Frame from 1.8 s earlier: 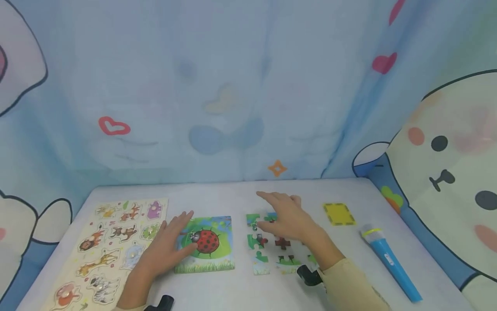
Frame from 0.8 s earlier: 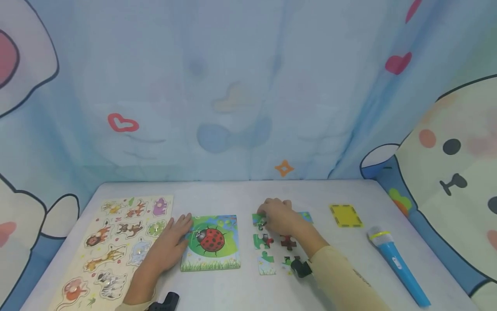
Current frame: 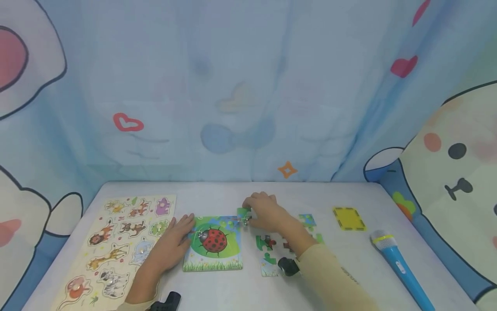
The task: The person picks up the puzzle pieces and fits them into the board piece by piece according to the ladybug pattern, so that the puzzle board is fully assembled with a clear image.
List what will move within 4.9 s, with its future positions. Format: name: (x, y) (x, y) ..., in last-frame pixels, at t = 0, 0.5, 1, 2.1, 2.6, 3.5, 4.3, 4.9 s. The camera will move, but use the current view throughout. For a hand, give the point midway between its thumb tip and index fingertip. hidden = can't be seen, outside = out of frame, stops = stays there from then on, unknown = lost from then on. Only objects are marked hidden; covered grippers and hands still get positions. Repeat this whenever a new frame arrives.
green corner puzzle piece with ladybug head: (245, 216) (217, 224) (203, 224) stops
blue and green edge puzzle piece: (283, 219) (283, 219) (283, 219) (283, 219) (283, 219) (281, 219) (278, 216) (248, 214)
right hand: (260, 213) (240, 221) (224, 226) (219, 226) (246, 214) (295, 213) (293, 214) (265, 214)

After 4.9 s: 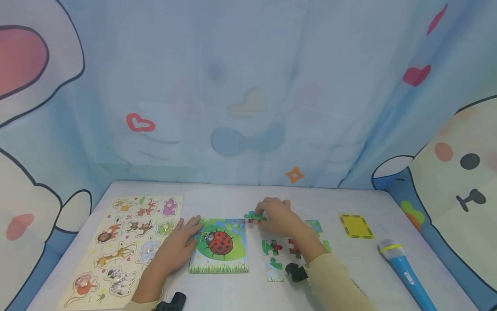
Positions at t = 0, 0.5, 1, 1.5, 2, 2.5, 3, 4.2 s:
blue and green edge puzzle piece: (255, 218) (225, 225) stops
blue corner puzzle piece: (315, 226) (315, 226) (315, 226) (315, 226) (315, 226) (314, 226) (313, 226) (290, 213)
right hand: (271, 218) (244, 227) (236, 229) (236, 230) (255, 217) (289, 213) (317, 217) (304, 213)

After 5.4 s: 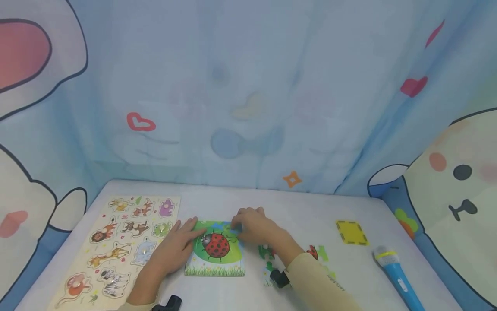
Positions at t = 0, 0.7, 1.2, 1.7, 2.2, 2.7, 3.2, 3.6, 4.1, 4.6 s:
green edge puzzle piece with dark red tab: (266, 251) (266, 251) (266, 251) (266, 251) (266, 250) (264, 244) (243, 240) (227, 243) (207, 244) (203, 246)
right hand: (249, 230) (247, 232) (251, 229) (272, 232) (281, 247) (281, 241) (261, 241) (247, 242) (225, 245) (220, 246)

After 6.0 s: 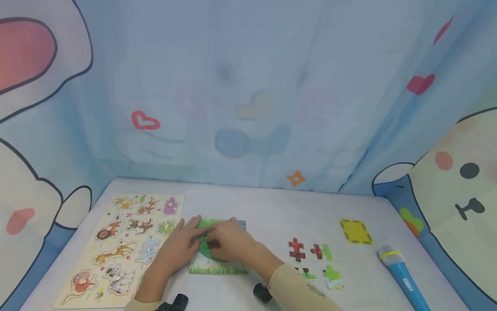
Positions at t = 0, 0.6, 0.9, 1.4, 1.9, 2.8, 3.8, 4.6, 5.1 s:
red black-spotted puzzle piece: (297, 250) (297, 250) (297, 250) (297, 250) (297, 249) (297, 249) (282, 238) (239, 239) (223, 241)
right hand: (224, 245) (224, 243) (224, 243) (236, 239) (273, 234) (306, 245) (294, 238) (252, 240) (238, 241)

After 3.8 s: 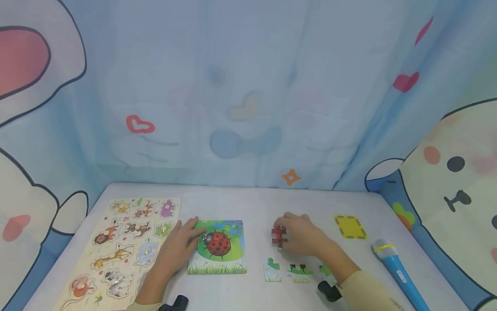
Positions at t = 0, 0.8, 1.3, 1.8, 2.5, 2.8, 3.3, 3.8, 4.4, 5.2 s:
red black-spotted puzzle piece: (279, 236) (237, 239) (221, 241) stops
light green and red puzzle piece: (316, 247) (316, 247) (316, 247) (316, 247) (316, 247) (316, 247) (316, 247) (316, 247) (318, 246) (287, 232)
right hand: (291, 235) (250, 238) (236, 241) (232, 242) (232, 242) (244, 236) (283, 225) (318, 232) (330, 244) (301, 231)

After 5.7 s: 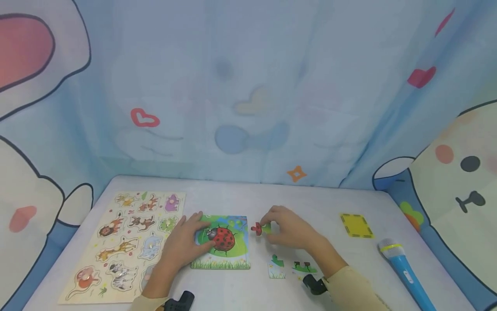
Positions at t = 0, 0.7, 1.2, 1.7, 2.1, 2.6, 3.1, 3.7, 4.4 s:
light green and red puzzle piece: (262, 229) (237, 237) (237, 238) (238, 239) (238, 239) (238, 239) (238, 239) (238, 239) hidden
corner puzzle piece with grass and leaf: (276, 267) (276, 267) (276, 267) (276, 267) (276, 267) (276, 265) (271, 263) (238, 257) (207, 255)
right hand: (278, 230) (251, 237) (252, 239) (251, 240) (259, 231) (280, 257) (282, 261) (250, 255) (223, 251)

